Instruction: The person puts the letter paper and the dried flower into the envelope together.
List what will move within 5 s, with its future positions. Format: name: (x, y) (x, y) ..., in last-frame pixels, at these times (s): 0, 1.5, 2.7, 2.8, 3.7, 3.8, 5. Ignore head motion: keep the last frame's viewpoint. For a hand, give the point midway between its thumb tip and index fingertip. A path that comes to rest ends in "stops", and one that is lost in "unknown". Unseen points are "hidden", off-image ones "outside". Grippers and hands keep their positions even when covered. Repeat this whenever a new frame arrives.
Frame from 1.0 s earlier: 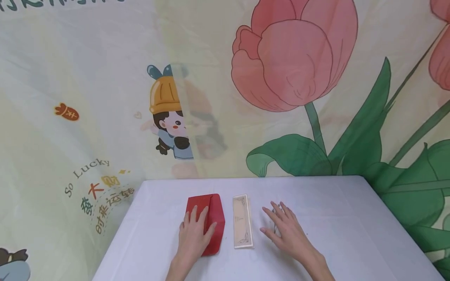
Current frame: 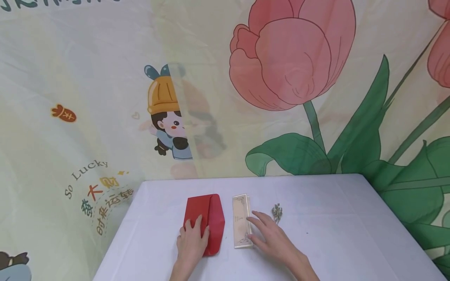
left hand: (202, 225) (202, 226) (209, 235) (209, 238) (206, 242) stops
right hand: (246, 229) (210, 238) (210, 240) (210, 240) (211, 242) (212, 241) (245, 221)

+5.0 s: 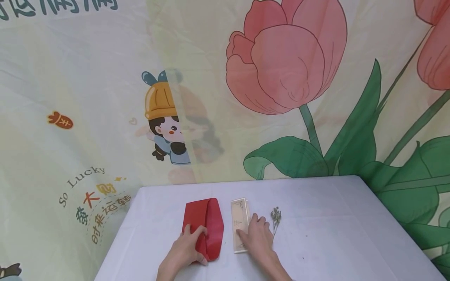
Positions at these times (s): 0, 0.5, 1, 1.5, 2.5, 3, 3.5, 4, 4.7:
folded cream letter paper: (240, 226) (241, 227) (242, 227) (241, 228) (237, 225) (230, 227) (222, 228) (217, 228) (211, 229)
right hand: (244, 225) (242, 229) (242, 231) (246, 225) (244, 224) (237, 224) (228, 225) (222, 225) (215, 226)

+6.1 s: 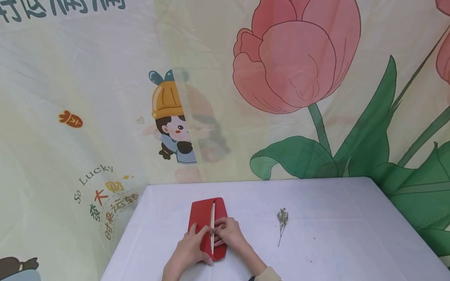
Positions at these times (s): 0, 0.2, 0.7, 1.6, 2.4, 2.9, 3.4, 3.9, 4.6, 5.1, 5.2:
right hand: (210, 228) (210, 229) (208, 229) (210, 230) (230, 230) (254, 230) (277, 229) (285, 228) (285, 225) stops

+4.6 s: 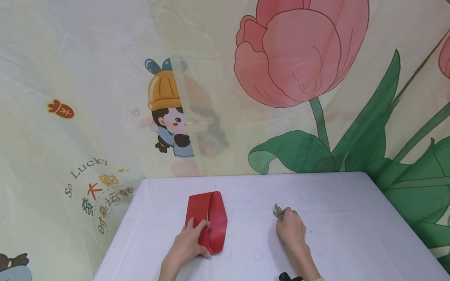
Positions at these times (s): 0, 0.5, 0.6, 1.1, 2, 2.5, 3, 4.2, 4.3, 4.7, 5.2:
dried flower sprig: (278, 216) (277, 216) (277, 217) (269, 217) (254, 217) (245, 217) (236, 217) (218, 218) (216, 218) (212, 218) (210, 217)
right hand: (282, 219) (280, 219) (279, 220) (271, 219) (256, 218) (247, 218) (237, 218) (218, 218) (217, 217) (214, 217) (212, 216)

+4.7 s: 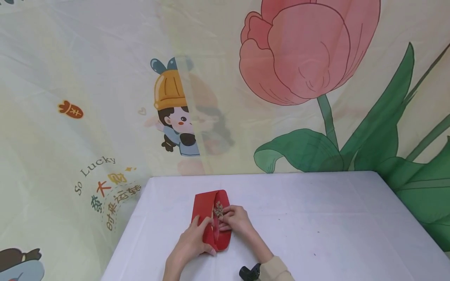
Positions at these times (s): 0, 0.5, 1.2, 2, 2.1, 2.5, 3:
right hand: (219, 216) (218, 215) (213, 218) (214, 218) (214, 219) (216, 220) (215, 224)

